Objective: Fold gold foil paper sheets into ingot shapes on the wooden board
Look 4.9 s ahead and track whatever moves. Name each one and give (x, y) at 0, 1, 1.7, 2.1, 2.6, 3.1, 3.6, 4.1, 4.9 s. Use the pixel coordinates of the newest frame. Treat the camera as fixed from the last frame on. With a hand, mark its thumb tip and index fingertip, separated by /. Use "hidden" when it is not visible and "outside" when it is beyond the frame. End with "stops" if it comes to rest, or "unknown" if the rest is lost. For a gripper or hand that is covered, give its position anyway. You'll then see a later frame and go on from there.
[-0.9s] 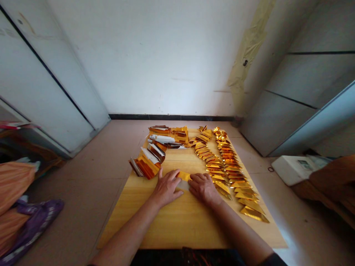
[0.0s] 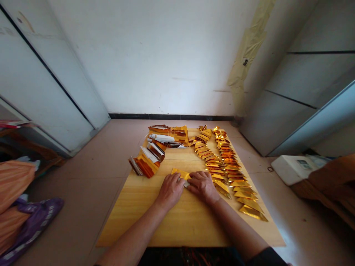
right hand: (188, 186)/(187, 182) (188, 179)/(189, 181) (189, 178)/(189, 179) (188, 178)/(188, 178) (189, 178)/(188, 178) (189, 179)/(188, 178) (192, 177)/(189, 180) (190, 177)/(189, 179) (187, 185)/(184, 185)

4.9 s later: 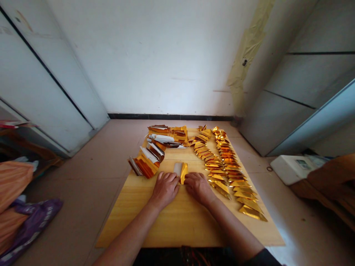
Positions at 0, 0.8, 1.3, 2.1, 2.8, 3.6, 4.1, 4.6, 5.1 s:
left hand: (178, 185)/(181, 180) (176, 190)/(178, 188) (178, 187)/(180, 187) (178, 187)/(180, 185) (176, 188)/(178, 190) (174, 190)/(180, 189) stops
right hand: (187, 185)/(184, 186) (182, 190)/(182, 189) (181, 185)/(182, 188) (183, 186)/(182, 186) (180, 182)/(181, 183) (182, 180)/(183, 181) (181, 179)/(183, 180) (182, 179)/(182, 180) (186, 178)/(183, 179)

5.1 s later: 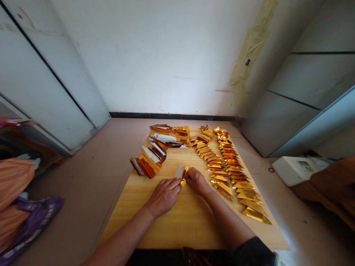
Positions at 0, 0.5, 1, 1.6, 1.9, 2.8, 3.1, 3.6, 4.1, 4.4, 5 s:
left hand: (176, 191)/(184, 187) (177, 191)/(184, 187) (178, 192)/(183, 187) (175, 180)/(177, 182) (176, 183)/(179, 182) (178, 184)/(180, 184) (177, 185)/(179, 184) (176, 187)/(180, 185) (177, 184)/(179, 184) (176, 184)/(179, 184) (176, 187)/(178, 186)
right hand: (188, 178)/(185, 179) (186, 179)/(186, 180) (190, 178)/(186, 178) (187, 185)/(185, 187) (187, 184)/(186, 186) (186, 185)/(186, 187) (188, 184)/(187, 185) (187, 187)/(186, 182) (186, 185)/(185, 186) (186, 184)/(185, 184) (185, 178)/(186, 179)

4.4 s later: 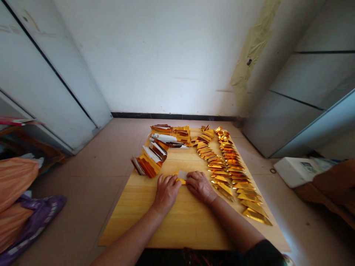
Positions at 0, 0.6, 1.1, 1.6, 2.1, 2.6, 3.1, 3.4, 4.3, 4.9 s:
right hand: (187, 184)/(185, 184) (185, 179)/(187, 179) (185, 179)/(187, 179) (185, 179)/(187, 179) (189, 178)/(187, 177) (186, 182)/(187, 177) (192, 179)/(187, 177) (192, 177)/(187, 175) (187, 188)/(184, 186) (187, 188)/(184, 184)

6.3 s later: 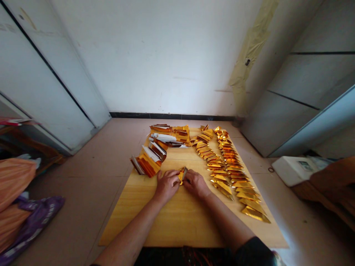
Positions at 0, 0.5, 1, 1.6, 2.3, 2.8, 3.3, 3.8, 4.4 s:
left hand: (177, 182)/(180, 184) (177, 182)/(180, 183) (178, 181)/(180, 183) (179, 181)/(179, 183) (180, 181)/(183, 173) (181, 182)/(184, 175) (180, 185)/(182, 182) stops
right hand: (185, 180)/(185, 183) (185, 180)/(185, 182) (185, 179)/(184, 181) (187, 180)/(185, 180) (186, 179)/(185, 179) (188, 177)/(186, 175) (184, 188)/(185, 189) (189, 186)/(189, 188) (185, 186)/(187, 186)

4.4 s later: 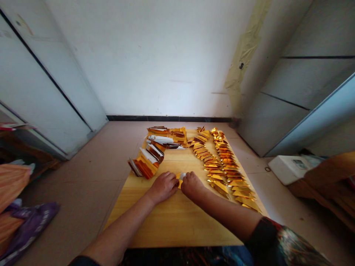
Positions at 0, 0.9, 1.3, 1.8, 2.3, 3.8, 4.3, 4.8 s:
left hand: (177, 186)/(178, 185) (177, 187)/(178, 185) (179, 185)/(176, 185) (179, 188)/(179, 183) (176, 180)/(177, 182) (175, 181)/(178, 183) (175, 178)/(176, 180) (174, 176)/(178, 171)
right hand: (183, 186)/(185, 187) (186, 183)/(188, 183) (186, 185)/(187, 186) (187, 185)/(187, 185) (187, 180)/(186, 181) (188, 178)/(188, 181) (187, 178)/(188, 180) (189, 174)/(188, 175)

